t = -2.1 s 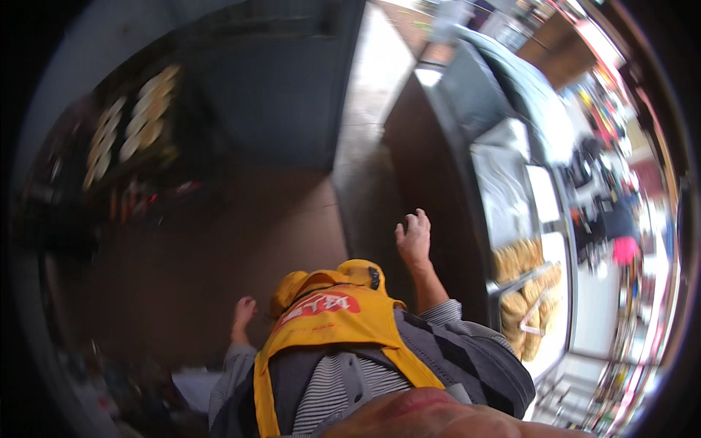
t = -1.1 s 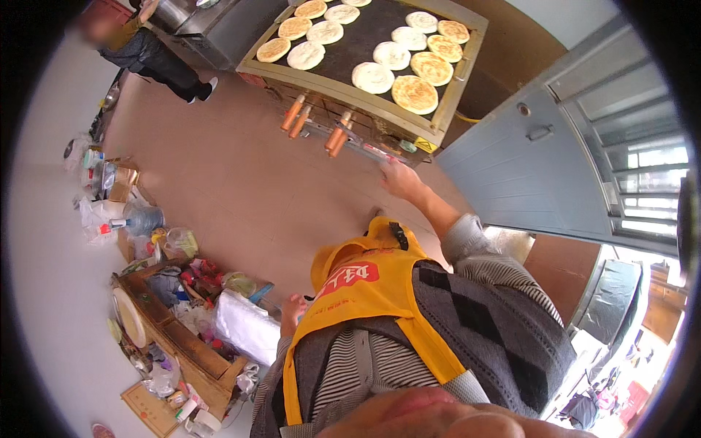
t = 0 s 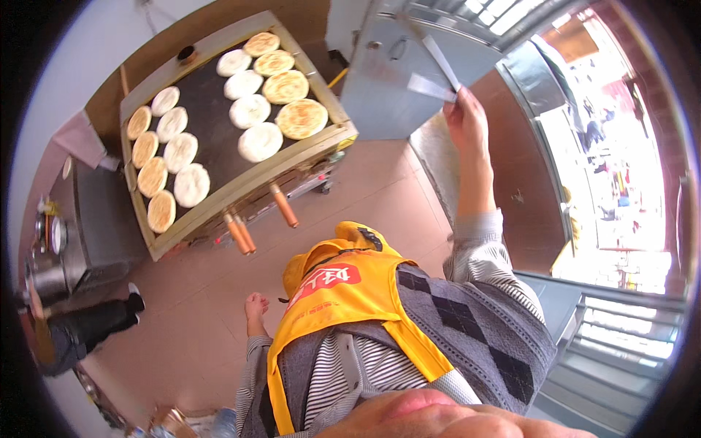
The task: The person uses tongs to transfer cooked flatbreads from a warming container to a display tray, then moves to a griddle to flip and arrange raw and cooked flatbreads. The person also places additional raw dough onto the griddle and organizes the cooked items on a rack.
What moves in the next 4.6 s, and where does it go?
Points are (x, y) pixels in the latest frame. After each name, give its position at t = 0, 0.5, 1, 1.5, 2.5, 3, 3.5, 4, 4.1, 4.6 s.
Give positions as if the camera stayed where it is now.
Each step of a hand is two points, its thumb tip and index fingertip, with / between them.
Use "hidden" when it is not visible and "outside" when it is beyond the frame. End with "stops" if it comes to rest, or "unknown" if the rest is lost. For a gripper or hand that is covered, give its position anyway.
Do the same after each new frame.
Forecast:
metal tongs: (438, 79) (424, 97) (400, 107) (459, 56) (328, 209) (312, 193) (307, 201) (321, 194) (318, 198) (346, 201)
oven rack with wooden handle: (283, 204) (283, 204) (289, 193) (274, 209) (291, 231) (297, 234) (295, 235) (297, 236) (296, 236) (293, 228)
golden round flatbread: hidden hidden hidden hidden (284, 218) (303, 243) stops
golden round flatbread: hidden hidden hidden hidden (265, 189) (280, 203) (278, 204) (289, 200) (291, 202) (303, 240)
left hand: (258, 294)/(260, 293) (275, 276)/(275, 274) (285, 218)/(278, 219) (282, 220)/(283, 227) (321, 273)/(316, 280) (343, 292)/(338, 299) stops
right hand: (451, 93)/(442, 89) (424, 112)/(413, 93) (401, 130)/(392, 122) (457, 57)/(449, 49) (352, 208)/(346, 189) (331, 198)/(326, 179) (324, 202)/(324, 199) (342, 196)/(331, 183) (344, 204)/(338, 195) (356, 198)/(361, 196)

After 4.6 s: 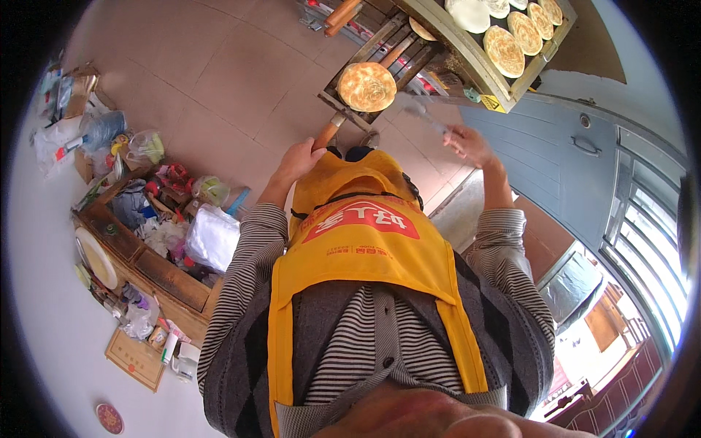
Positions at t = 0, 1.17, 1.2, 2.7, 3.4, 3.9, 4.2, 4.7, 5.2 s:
metal tongs: (430, 120) (492, 271) (491, 278) (553, 289) (464, 133) (421, 72) (420, 60) (394, 85) (386, 124)
oven rack with wooden handle: (383, 68) (392, 48) (392, 46) (379, 51) (392, 53) (354, 86) (366, 83) (361, 89) (365, 83)
golden round flatbread: (365, 91) (517, 259) (518, 268) hidden hidden hidden hidden hidden hidden
golden round flatbread: (367, 85) (517, 257) (517, 267) hidden hidden hidden hidden hidden hidden
golden round flatbread: (423, 30) hidden hidden hidden hidden (427, 47) (377, 97) stops
golden round flatbread: hidden hidden hidden hidden hidden (417, 29) (395, 48) (374, 68) (344, 110)
left hand: (324, 150)/(312, 148) (371, 51)/(364, 57) (372, 49)/(365, 55) (374, 155)/(364, 144) (374, 77)/(360, 76) (304, 167)/(295, 169) stops
right hand: (440, 131)/(441, 136) (479, 279)/(473, 275) (480, 286)/(474, 281) (548, 301)/(552, 289) (468, 159)/(479, 145) (424, 91)/(442, 77) (421, 80)/(437, 67) (409, 104)/(410, 100) (415, 133)/(409, 125)

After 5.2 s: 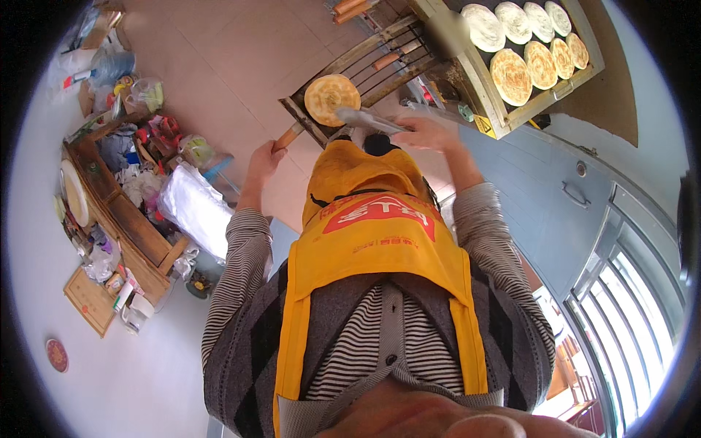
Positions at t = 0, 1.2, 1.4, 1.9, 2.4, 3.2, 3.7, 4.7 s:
metal tongs: (370, 122) (476, 255) (468, 308) (467, 350) (467, 337) (503, 228) (465, 116) (436, 147)
oven rack with wooden handle: (361, 77) (381, 43) (376, 32) (381, 44) (381, 44) (381, 44) (389, 57) (406, 52)
golden round flatbread: (330, 104) (493, 241) (492, 301) (480, 348) hidden hidden hidden hidden
golden round flatbread: (332, 99) (496, 243) (494, 304) (480, 352) hidden hidden hidden hidden
left hand: (285, 150)/(278, 148) (368, 49)/(353, 48) (362, 39)/(348, 32) (365, 188)/(358, 188) (374, 190)/(370, 184) (332, 120)/(327, 109) (382, 70)/(367, 68) (381, 80)/(368, 79)
right hand: (396, 137)/(394, 128) (463, 269)/(453, 267) (464, 312)/(458, 307) (471, 349)/(466, 344) (467, 344)/(466, 333) (506, 274)/(498, 229) (474, 153)/(480, 120) (428, 175)/(446, 161)

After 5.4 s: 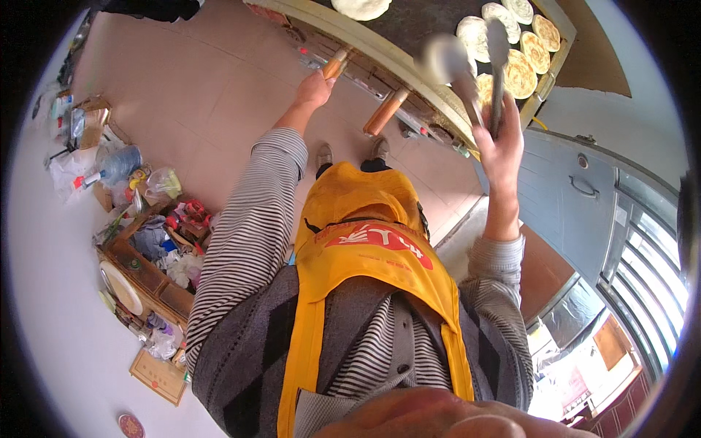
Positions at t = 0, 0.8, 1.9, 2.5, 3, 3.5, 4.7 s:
metal tongs: (484, 82) (354, 106) (353, 131) (340, 132) (482, 246) (506, 322) (522, 333)
oven rack with wooden handle: (335, 62) (306, 110) (304, 110) (312, 109) (336, 74) (321, 67) (321, 67)
golden round flatbread: hidden (296, 136) (296, 141) (313, 120) (495, 222) (529, 319) (534, 332)
golden round flatbread: hidden (325, 94) (297, 136) (318, 117) (499, 226) (530, 322) (536, 334)
left hand: (333, 78)/(319, 78) (272, 193)/(264, 193) (272, 192)/(267, 194) (275, 164)/(273, 166) (303, 62)/(305, 62) (398, 171)/(394, 167) (461, 246)/(454, 244)
right hand: (469, 129)/(497, 99) (363, 122)/(380, 117) (371, 137)/(382, 146) (361, 151)/(369, 160) (466, 266)/(453, 261) (501, 326)/(496, 320) (520, 340)/(517, 336)

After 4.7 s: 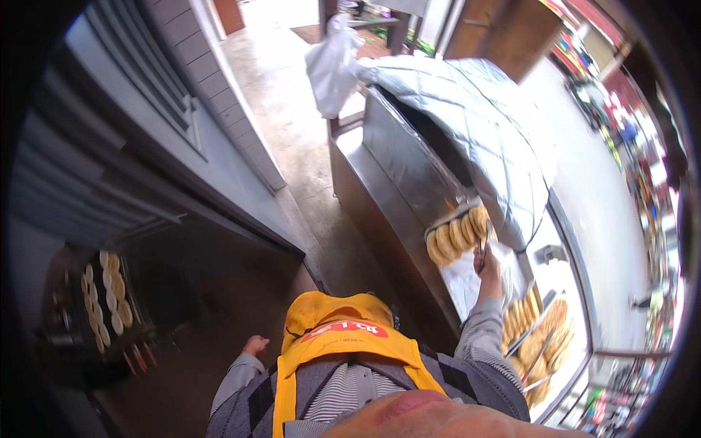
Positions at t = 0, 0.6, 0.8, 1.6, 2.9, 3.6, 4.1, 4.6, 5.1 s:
metal tongs: (483, 239) (377, 288) (283, 331) (172, 386) (151, 370) (146, 355) (151, 365) (155, 378) (153, 372)
oven rack with wooden handle: (129, 362) (129, 362) (129, 362) (129, 362) (144, 376) (148, 382) stops
golden round flatbread: hidden hidden hidden hidden hidden (144, 357) (152, 372) (154, 382) (161, 392)
left hand: (274, 338)/(272, 344) (282, 354)/(280, 352) (278, 380)/(276, 378) (258, 420)/(258, 419) (179, 404)/(182, 407) (190, 417)/(192, 420) stops
right hand: (498, 243)/(485, 251) (393, 300)/(388, 307) (301, 338)/(307, 344) (175, 381)/(179, 373) (155, 379)/(157, 372) (152, 360)/(150, 353) (153, 367)/(158, 364) (156, 377)/(161, 378) (154, 372)/(159, 370)

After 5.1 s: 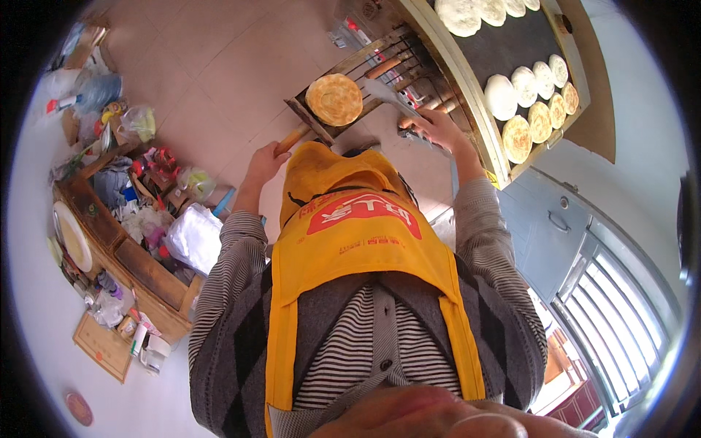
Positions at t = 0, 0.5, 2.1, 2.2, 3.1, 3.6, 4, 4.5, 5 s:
metal tongs: (392, 100) (386, 112) (455, 335) (453, 337) (457, 344) (473, 295) (480, 254) (512, 180) (525, 176)
oven rack with wooden handle: (367, 85) (370, 85) hidden hidden (392, 64) stops
golden round flatbread: (333, 103) (357, 98) (469, 327) (468, 330) (468, 341) hidden hidden hidden hidden
golden round flatbread: (334, 99) (360, 94) (469, 329) (468, 332) (469, 343) hidden hidden hidden hidden
left hand: (289, 153)/(279, 150) (293, 152)/(283, 149) (431, 186)/(428, 183) (433, 190)/(430, 186) (386, 248)/(381, 242) (373, 234)/(371, 223) (333, 220)/(331, 215) (365, 179)/(358, 169) (505, 144)/(516, 130)
right hand: (408, 120)/(409, 127) (404, 130)/(406, 145) (452, 337)/(449, 331) (451, 340)/(448, 333) (456, 346)/(454, 341) (470, 306)/(461, 307) (477, 268)/(467, 271) (510, 195)/(501, 205) (523, 198)/(511, 206)

